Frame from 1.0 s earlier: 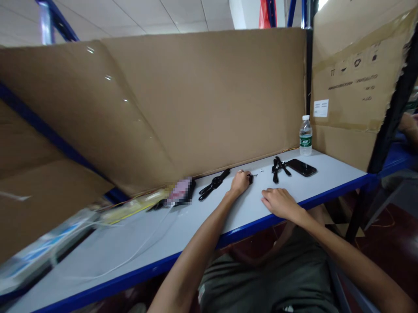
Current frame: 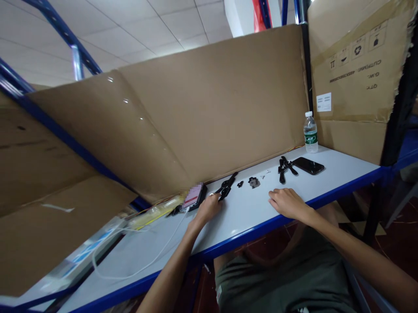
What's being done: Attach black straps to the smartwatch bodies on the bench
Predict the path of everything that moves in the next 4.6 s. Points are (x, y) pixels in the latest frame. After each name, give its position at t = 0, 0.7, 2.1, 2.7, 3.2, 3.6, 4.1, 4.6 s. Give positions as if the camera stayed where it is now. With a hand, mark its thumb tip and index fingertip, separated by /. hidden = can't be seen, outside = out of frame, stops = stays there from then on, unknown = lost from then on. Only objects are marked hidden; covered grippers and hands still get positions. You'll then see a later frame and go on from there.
black smartwatch with strap: (224, 192) (240, 209) (242, 210) (245, 211) (243, 209) (242, 208) (239, 210) (238, 211)
small grey square plate: (255, 183) (255, 183) (251, 184) (243, 205) stops
black plastic clip piece: (251, 180) (251, 180) (251, 180) (251, 180) (251, 180) (250, 182) (247, 184) (244, 187)
left hand: (218, 203)/(220, 198) (227, 217)/(236, 212) (230, 218)/(238, 209) stops
right hand: (271, 199)/(272, 201) (267, 189)/(270, 193) (249, 182)/(252, 181) (243, 203)/(245, 200) (245, 203)/(249, 202) (243, 192)/(245, 193) (243, 179)/(235, 181) (240, 187)/(241, 185)

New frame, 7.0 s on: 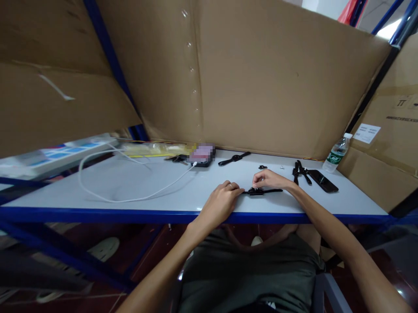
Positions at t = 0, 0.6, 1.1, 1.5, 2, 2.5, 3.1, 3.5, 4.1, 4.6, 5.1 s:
right hand: (253, 187)/(254, 188) (258, 184)/(258, 188) (263, 187)/(251, 191) (265, 188)/(258, 195) (264, 190)/(253, 195) (266, 191)/(250, 182) (265, 189)/(251, 185) (268, 188)/(254, 185) (265, 191)/(250, 190) (269, 190)/(255, 184) (269, 188)/(257, 186)

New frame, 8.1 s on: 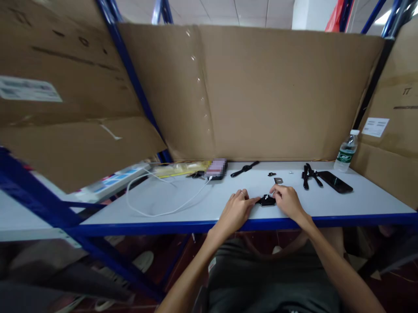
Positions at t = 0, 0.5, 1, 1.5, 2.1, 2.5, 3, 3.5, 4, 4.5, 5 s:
right hand: (278, 195)/(269, 196) (277, 196)/(267, 194) (277, 196)/(266, 196) (277, 196)/(267, 197) (277, 196)/(267, 196) (274, 195)/(267, 193) (268, 199)/(266, 197) (273, 195)/(267, 194) stops

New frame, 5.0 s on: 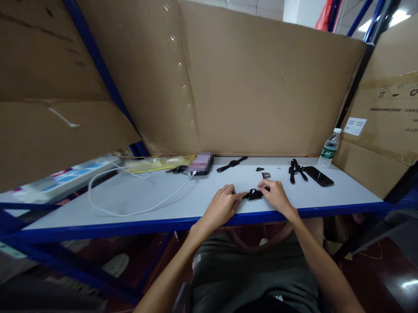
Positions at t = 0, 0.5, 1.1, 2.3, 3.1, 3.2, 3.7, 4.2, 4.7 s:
right hand: (261, 189)/(256, 189) (257, 189)/(248, 186) (262, 187)/(254, 182) (260, 189)/(254, 188) (256, 191)/(252, 189) (255, 191)/(253, 190) (254, 191)/(253, 191) (256, 187)/(256, 189) (274, 164)/(273, 166)

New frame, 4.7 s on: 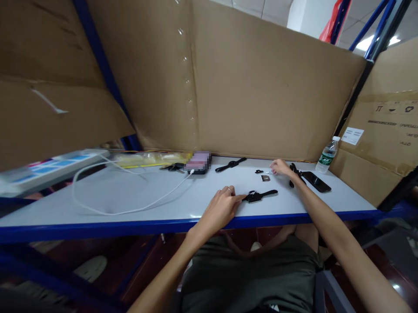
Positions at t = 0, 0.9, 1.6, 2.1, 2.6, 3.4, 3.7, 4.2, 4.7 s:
black smartwatch with strap: (254, 197) (279, 200) (280, 168) stops
black smartwatch with strap: (232, 164) (232, 164) (230, 164) (233, 164) (250, 195) (255, 195) stops
small grey square plate: (266, 178) (266, 178) (266, 178) (266, 178) (266, 178) (265, 183) (260, 183) (254, 181) (255, 192)
left hand: (238, 200)/(246, 196) (239, 199)/(246, 191) (239, 201)/(246, 193) (239, 202)/(246, 194) (235, 197)/(242, 188) (236, 199)/(242, 193) stops
right hand: (274, 167)/(272, 169) (291, 212)/(290, 210) (248, 163)/(244, 163) (243, 162)/(242, 163) (265, 197)/(262, 194) (262, 184)/(262, 178) (262, 189)/(262, 183) (254, 184)/(258, 181) (254, 191)/(255, 189)

